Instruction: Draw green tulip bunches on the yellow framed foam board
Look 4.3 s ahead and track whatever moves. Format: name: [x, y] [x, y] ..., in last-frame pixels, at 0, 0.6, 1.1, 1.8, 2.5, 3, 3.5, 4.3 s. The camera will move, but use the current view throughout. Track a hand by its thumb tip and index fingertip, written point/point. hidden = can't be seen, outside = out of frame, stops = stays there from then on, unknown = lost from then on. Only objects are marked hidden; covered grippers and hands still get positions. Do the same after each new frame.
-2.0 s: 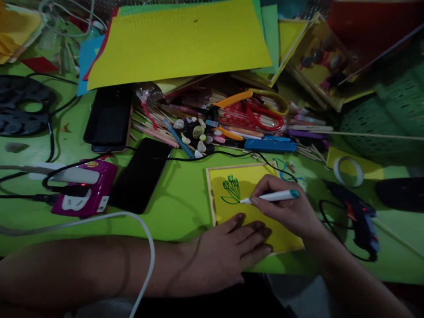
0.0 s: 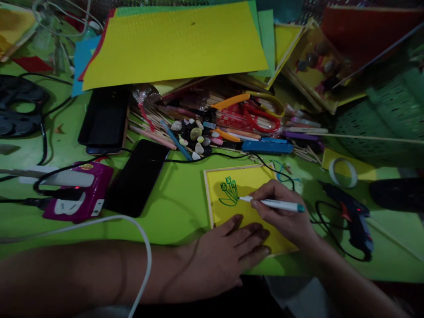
white marker with green end: [272, 203] [274, 199] [280, 196] [277, 204] [275, 206] [280, 201] [273, 206] [271, 207]
right hand: [252, 200]/[257, 202] [254, 195]/[261, 197] [259, 191]/[266, 195] [258, 199]/[265, 204] [254, 202]/[260, 205] [257, 197]/[265, 197] [251, 203]/[258, 205] [251, 204]/[257, 207]

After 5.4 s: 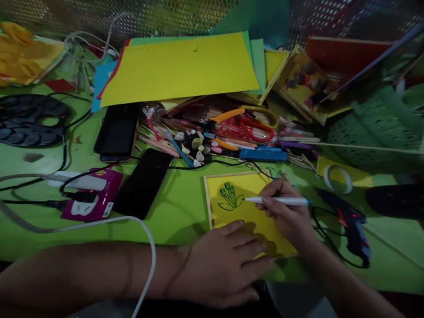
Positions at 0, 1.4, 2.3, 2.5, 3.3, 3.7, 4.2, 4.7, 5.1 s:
white marker with green end: [278, 201] [363, 211] [356, 207] [361, 209] [326, 196] [307, 193] [273, 188] stops
left hand: [262, 294]/[271, 257] [211, 174]/[206, 175] [210, 175]/[209, 174] [207, 175]/[209, 175] [203, 176]/[205, 176] stops
right hand: [261, 197]/[266, 199] [355, 208]/[359, 206] [349, 205]/[354, 203] [352, 204]/[352, 203] [308, 198]/[312, 185] [287, 188]/[289, 184] [259, 186]/[263, 185] stops

